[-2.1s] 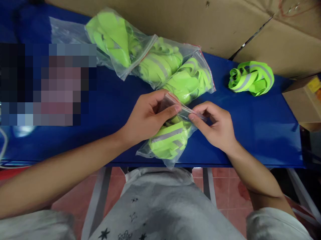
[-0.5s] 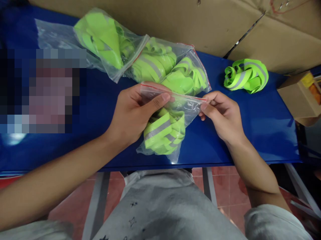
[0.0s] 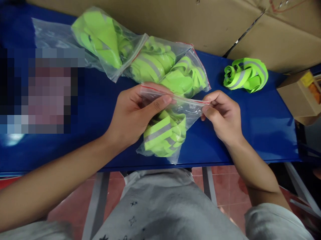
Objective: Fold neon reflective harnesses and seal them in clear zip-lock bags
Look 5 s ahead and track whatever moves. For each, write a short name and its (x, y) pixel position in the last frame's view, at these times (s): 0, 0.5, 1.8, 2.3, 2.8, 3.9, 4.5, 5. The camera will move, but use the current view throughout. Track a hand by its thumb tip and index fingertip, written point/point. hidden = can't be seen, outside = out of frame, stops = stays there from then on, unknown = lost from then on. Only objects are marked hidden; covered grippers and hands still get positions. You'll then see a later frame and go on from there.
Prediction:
clear zip-lock bag with folded neon harness: (167, 127) (169, 134) (171, 145) (172, 147) (172, 147) (216, 57) stops
empty clear zip-lock bag: (61, 40) (61, 40) (61, 40) (61, 40) (61, 40) outside (177, 80) (177, 75)
left hand: (175, 98)/(173, 97) (179, 106)/(179, 104) (186, 117)/(185, 116) (186, 121)/(186, 121) (185, 114)/(187, 117) outside (174, 121)/(182, 97) (158, 95)/(164, 63)
right hand: (200, 106)/(204, 110) (196, 111)/(201, 116) (190, 123)/(193, 123) (189, 124)/(190, 124) (188, 121)/(191, 123) (217, 81)/(210, 83) (207, 93)/(200, 97) (237, 74)/(224, 90)

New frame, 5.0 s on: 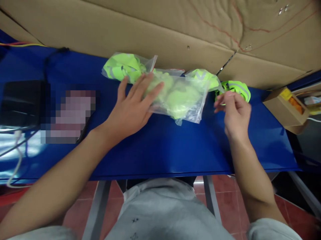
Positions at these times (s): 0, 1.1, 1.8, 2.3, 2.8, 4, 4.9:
empty clear zip-lock bag: (176, 95) (155, 82) stops
neon reflective harness with black buckle: (235, 91) (200, 112) (185, 139) (178, 136) (179, 136) (172, 156) (179, 144)
left hand: (160, 110)/(166, 87) (178, 115)/(180, 128) (173, 135)/(177, 112) (167, 134)/(174, 115) (168, 131)/(172, 112) (174, 113)/(180, 139) (177, 130)/(180, 116)
right hand: (221, 94)/(214, 105) (205, 119)/(215, 103) (205, 168)/(204, 149) (199, 174)/(191, 154) (180, 150)/(177, 128) (187, 136)/(188, 119) (194, 111)/(188, 113)

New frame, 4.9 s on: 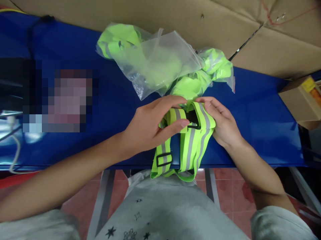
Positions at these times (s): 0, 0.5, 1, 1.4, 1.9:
neon reflective harness with black buckle: (186, 137) (185, 134) (184, 139) (178, 149) (181, 143)
left hand: (185, 121)/(187, 106) (187, 132)/(189, 111) (181, 126)/(182, 116) (178, 124)/(178, 121) (177, 125)/(175, 120)
right hand: (203, 101)/(195, 102) (215, 111)/(208, 103) (204, 122)/(201, 108) (180, 141)/(175, 118) (184, 132)/(183, 115)

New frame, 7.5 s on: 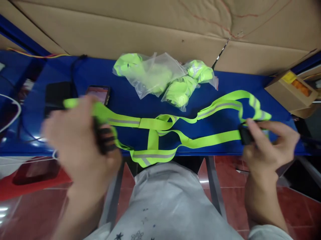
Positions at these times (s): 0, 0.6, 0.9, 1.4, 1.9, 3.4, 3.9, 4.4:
neon reflective harness with black buckle: (160, 132) (177, 127) (176, 128) (185, 131) (223, 50) (177, 118) (186, 102) (185, 92)
right hand: (251, 133)/(248, 121) (202, 134)/(192, 122) (192, 136)/(184, 124) (196, 135)/(191, 115) unknown

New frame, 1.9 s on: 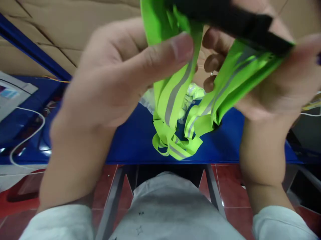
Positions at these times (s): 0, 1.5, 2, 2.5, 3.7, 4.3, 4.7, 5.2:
neon reflective harness with black buckle: (193, 90) (175, 128) (181, 115) (179, 109) (191, 106) (173, 137) (191, 120) (187, 132)
left hand: (188, 46)/(207, 56) (187, 119)/(187, 109) (192, 113)/(192, 105) (194, 108)/(195, 111) (200, 127)/(204, 131) (191, 135)/(192, 139) (194, 145)/(200, 143) (188, 148)/(188, 143)

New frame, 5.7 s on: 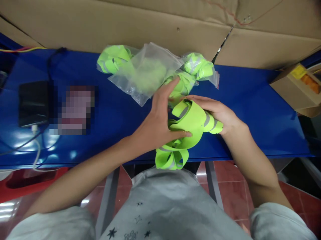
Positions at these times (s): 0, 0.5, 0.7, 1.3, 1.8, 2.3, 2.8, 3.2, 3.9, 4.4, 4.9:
neon reflective harness with black buckle: (188, 128) (190, 107) (171, 80) (153, 74) (135, 70) (136, 77) (146, 90) (141, 86) (170, 105) (170, 115) (166, 106)
left hand: (192, 132)/(185, 85) (188, 104)/(185, 92) (184, 84)/(164, 75) (142, 50)/(143, 37) (130, 58)/(118, 35) (122, 55)/(113, 31) (135, 71)/(133, 68) (118, 64)/(121, 58) (174, 108)/(162, 96) (176, 114)/(165, 98) (165, 97)/(158, 91)
right hand: (187, 102)/(181, 102) (225, 83)/(212, 82) (177, 118)/(183, 95) (181, 123)/(192, 114) (207, 101)/(200, 108) (209, 98)/(199, 118) (178, 122)/(181, 118) (187, 116)/(203, 113) (167, 130)/(170, 116) (171, 144)/(168, 130) (170, 136)/(174, 135)

